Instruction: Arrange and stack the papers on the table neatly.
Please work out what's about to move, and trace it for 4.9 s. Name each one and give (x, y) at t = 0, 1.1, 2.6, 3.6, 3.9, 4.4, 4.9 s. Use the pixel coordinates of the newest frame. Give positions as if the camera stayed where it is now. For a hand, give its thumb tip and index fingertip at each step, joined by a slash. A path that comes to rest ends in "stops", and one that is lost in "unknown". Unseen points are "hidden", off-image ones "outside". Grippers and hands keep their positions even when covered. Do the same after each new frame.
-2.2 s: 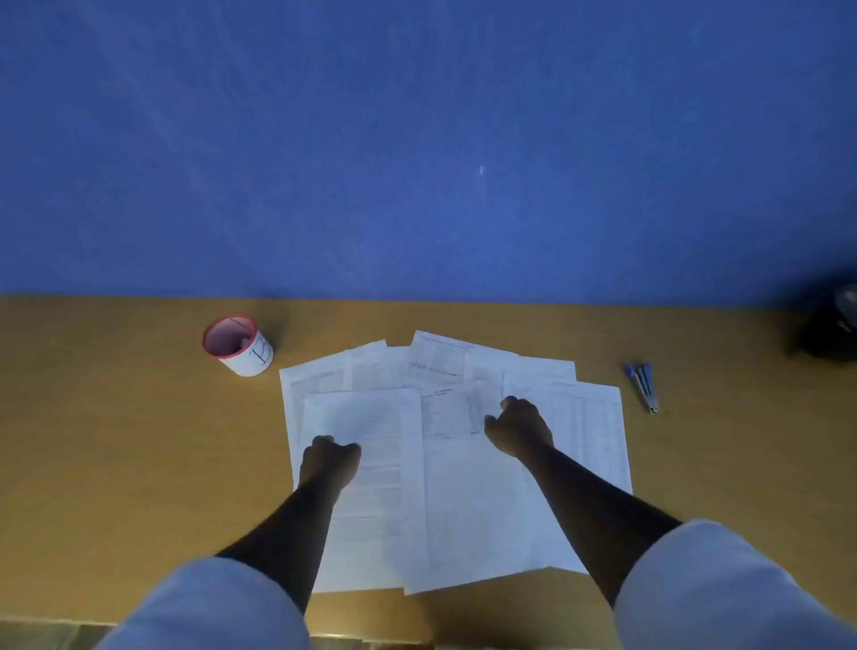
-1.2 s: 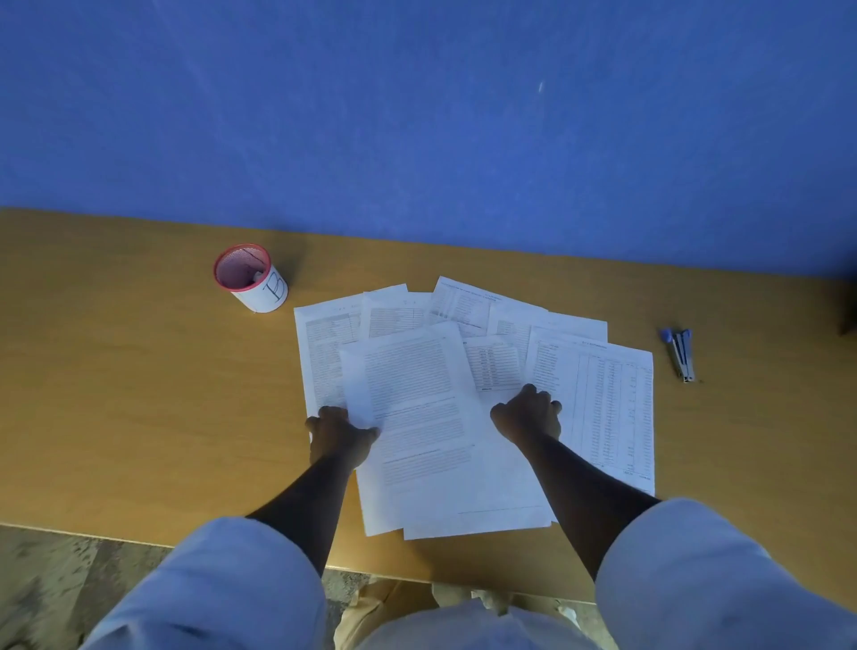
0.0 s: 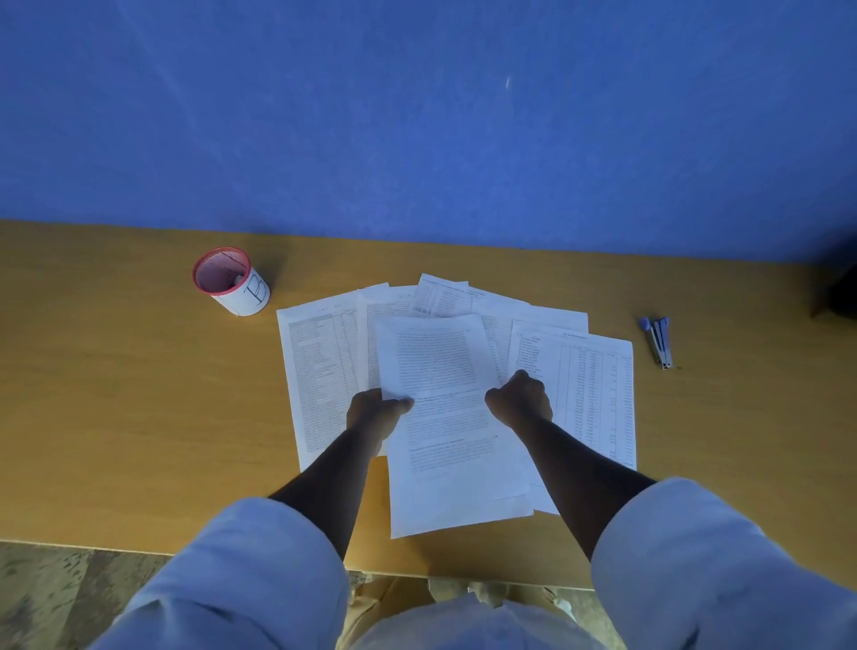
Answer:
sheet with paragraphs of text: (449, 418) (442, 261) (455, 362) (468, 386) (463, 387) (437, 394) (426, 392)
sheet with small table: (495, 509) (533, 225) hidden hidden hidden hidden hidden
sheet with ledger columns: (578, 405) (578, 405) (578, 405) (625, 423) (628, 423) (651, 362) (660, 309)
left hand: (413, 402)/(399, 396) (410, 270)/(401, 252) (425, 347)/(417, 337) (445, 370)/(436, 363) (442, 370)/(433, 364) (412, 375)/(405, 375) (407, 375)/(400, 380)
right hand: (494, 397)/(505, 388) (474, 274)/(485, 251) (556, 389)/(588, 381) (553, 424)/(631, 433) (566, 423)/(627, 434) (635, 367)/(625, 360) (629, 345)/(621, 332)

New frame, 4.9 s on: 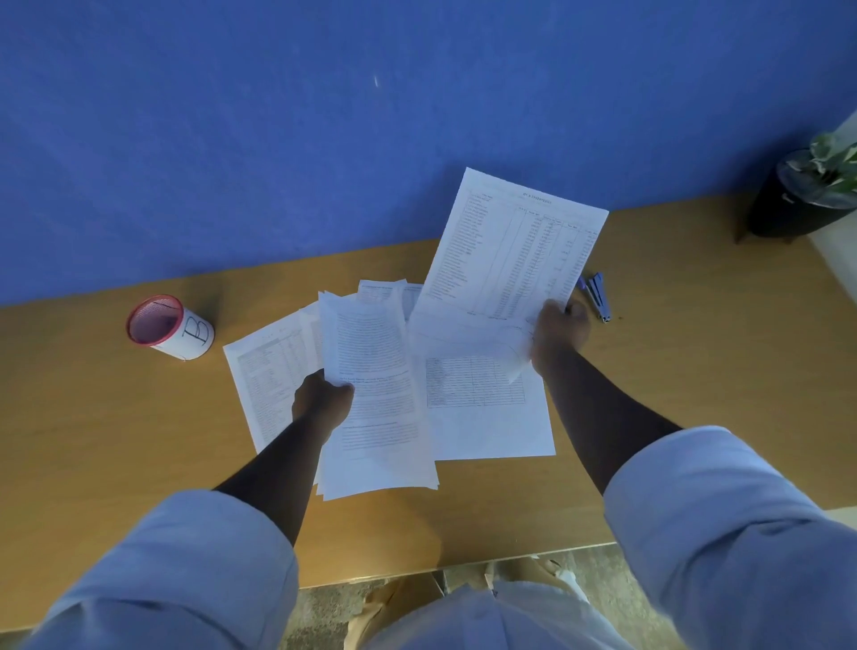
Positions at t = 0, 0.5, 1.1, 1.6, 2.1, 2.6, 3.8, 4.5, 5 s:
sheet with paragraphs of text: (375, 394) (389, 445) hidden hidden hidden hidden hidden hidden hidden
sheet with ledger columns: (506, 271) (436, 335) (418, 385) (421, 365) (456, 343) (527, 321) (548, 322) (545, 325) (536, 318)
sheet with dense table: (482, 395) (482, 395) (482, 395) (482, 395) (482, 395) (482, 395) (482, 395) (525, 328) (501, 316)
left hand: (354, 382)/(346, 388) (370, 378)/(357, 384) (386, 364)/(381, 372) (396, 354)/(394, 344) (411, 337)/(408, 333) (441, 375)/(424, 361) (468, 376)/(413, 364) (467, 376)/(412, 364) (404, 340)/(395, 335)
right hand: (557, 307)/(550, 296) (496, 336)/(493, 334) (464, 362)/(463, 355) (463, 345)/(478, 350) (496, 337)/(492, 328) (571, 317)/(563, 305) (590, 322)/(582, 310) (585, 324)/(578, 308) (578, 317)/(571, 301)

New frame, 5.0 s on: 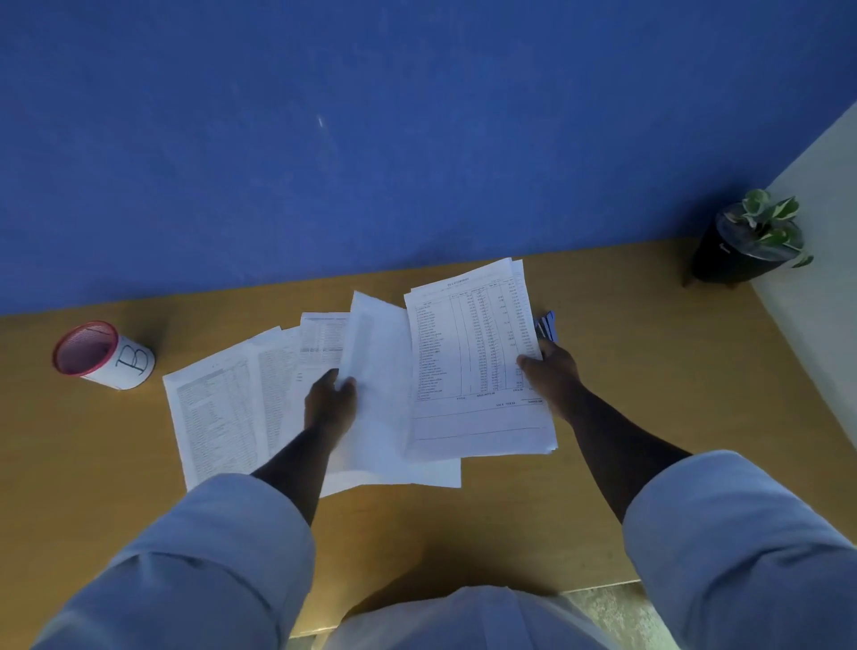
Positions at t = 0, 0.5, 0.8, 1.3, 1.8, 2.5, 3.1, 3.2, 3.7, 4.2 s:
sheet with ledger columns: (477, 362) (458, 359) (451, 362) (455, 362) hidden hidden hidden hidden hidden hidden
sheet with dense table: (382, 391) (309, 347) (289, 347) (358, 363) (385, 358) (392, 300) (393, 315) stops
left hand: (350, 377)/(343, 370) (250, 350)/(256, 355) (233, 351)/(239, 352) (302, 353)/(306, 352) (353, 366)/(347, 351) (372, 334)/(353, 303) (370, 339)/(354, 317) (369, 336)/(352, 314) (336, 240)/(339, 246) (293, 245)/(324, 242)
right hand: (524, 358)/(519, 341) (508, 356)/(499, 344) (499, 359)/(491, 347) (460, 350)/(454, 340) (445, 336)/(432, 338) (428, 315)/(431, 284) (450, 343)/(448, 326) (452, 338)/(451, 323) (449, 337)/(453, 318) (448, 341)/(450, 324)

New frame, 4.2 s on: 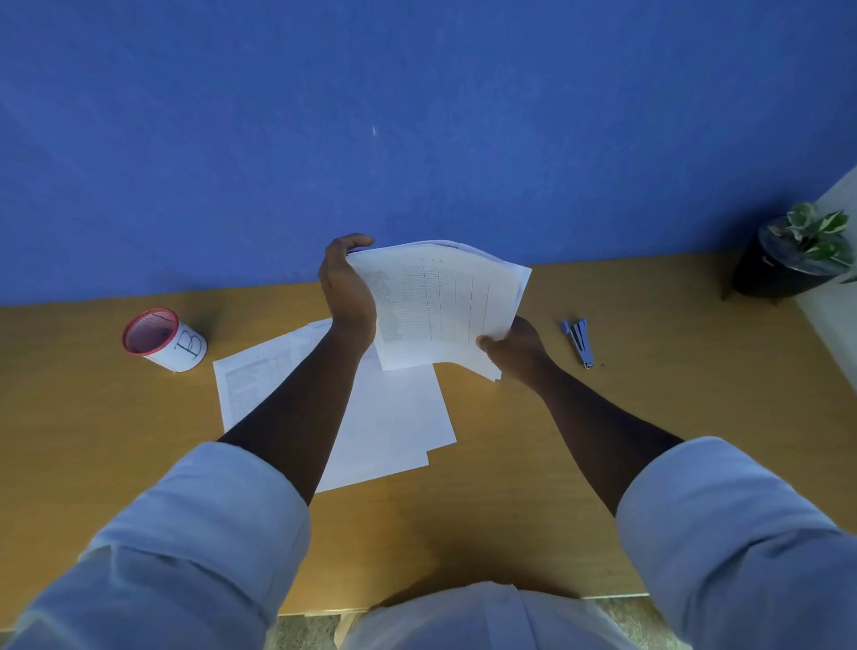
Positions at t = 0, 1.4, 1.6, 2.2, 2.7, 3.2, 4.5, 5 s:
sheet with dense table: (437, 306) (444, 301) (444, 302) (442, 300) (439, 298) (438, 300) (426, 335) (434, 351)
left hand: (347, 240)/(372, 240) (417, 272)/(401, 253) (420, 285)/(403, 265) (403, 262)/(394, 256) (402, 248)/(392, 239) (398, 253)/(389, 245) (384, 310)/(382, 312) (347, 380)/(303, 388)
right hand: (482, 339)/(485, 323) (474, 314)/(488, 296) (478, 318)/(491, 300) (476, 303)/(493, 287) (468, 274)/(480, 263) (473, 280)/(482, 272) (461, 323)/(465, 309) (463, 340)/(468, 325)

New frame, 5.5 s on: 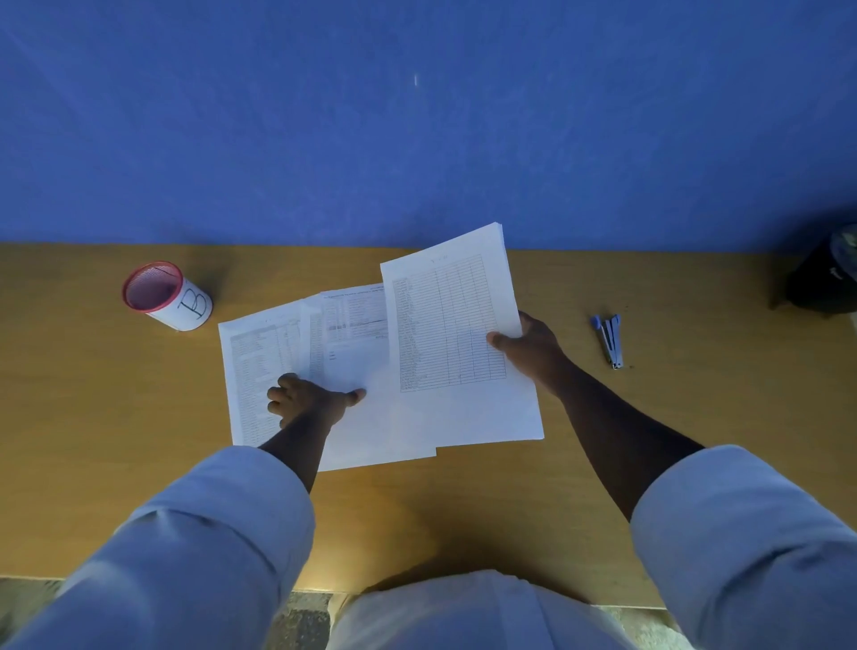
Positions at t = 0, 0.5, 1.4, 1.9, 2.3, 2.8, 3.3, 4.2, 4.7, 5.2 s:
sheet with dense table: (458, 340) (466, 346) (492, 347) (488, 351) (497, 326) hidden hidden hidden hidden hidden
half-blank sheets with tables: (362, 375) (365, 375) (345, 333) (333, 325) (404, 339) (430, 318) (431, 277) (438, 304) (439, 333) (435, 307)
left hand: (362, 385)/(292, 378) (358, 386)/(293, 373) (301, 348)/(295, 341) (291, 336)/(294, 331) (357, 344)/(360, 330) (391, 318)/(384, 307) (399, 297)/(393, 273) (394, 271)/(392, 255) (386, 254)/(391, 249) (379, 231)/(384, 221)
right hand: (490, 331)/(495, 317) (496, 337)/(502, 323) (537, 345)/(535, 330) (527, 347)/(526, 336) (475, 331)/(475, 318) (504, 272)/(470, 286) (471, 284)/(473, 268) (477, 276)/(481, 262) (475, 290)/(474, 267) (472, 285)/(471, 263)

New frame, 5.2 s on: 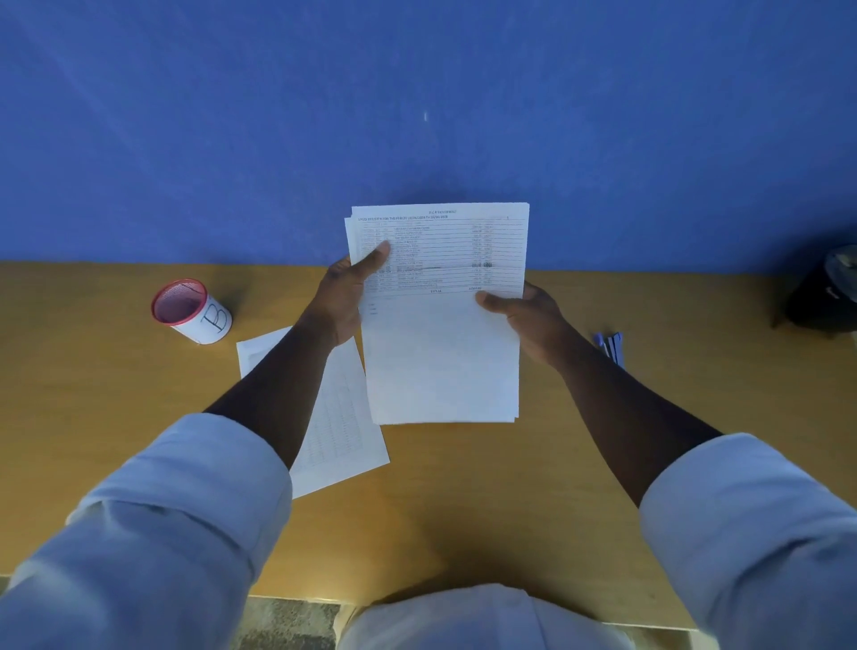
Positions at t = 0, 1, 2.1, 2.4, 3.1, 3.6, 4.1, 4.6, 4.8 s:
half-blank sheets with tables: (441, 315) (444, 285) (442, 288) (441, 291) (430, 310) (428, 329) (420, 341) (423, 349) (442, 355)
sheet with full-page grid: (325, 413) (325, 413) (325, 413) (325, 413) (325, 413) (325, 413) (270, 400) (250, 403) (234, 396)
left hand: (390, 249)/(395, 240) (395, 227)/(401, 230) (394, 229)/(398, 235) (406, 281)/(395, 260) (389, 296)/(386, 285) (295, 356)/(274, 365) (300, 414)/(229, 439) (294, 416)/(258, 426) (266, 412)/(259, 417)
right hand: (476, 299)/(476, 279) (477, 280)/(487, 264) (473, 299)/(485, 280) (481, 319)/(485, 302) (481, 308)/(478, 297) (473, 322)/(469, 312) (463, 333)/(461, 323) (465, 339)/(465, 328) (483, 344)/(482, 333)

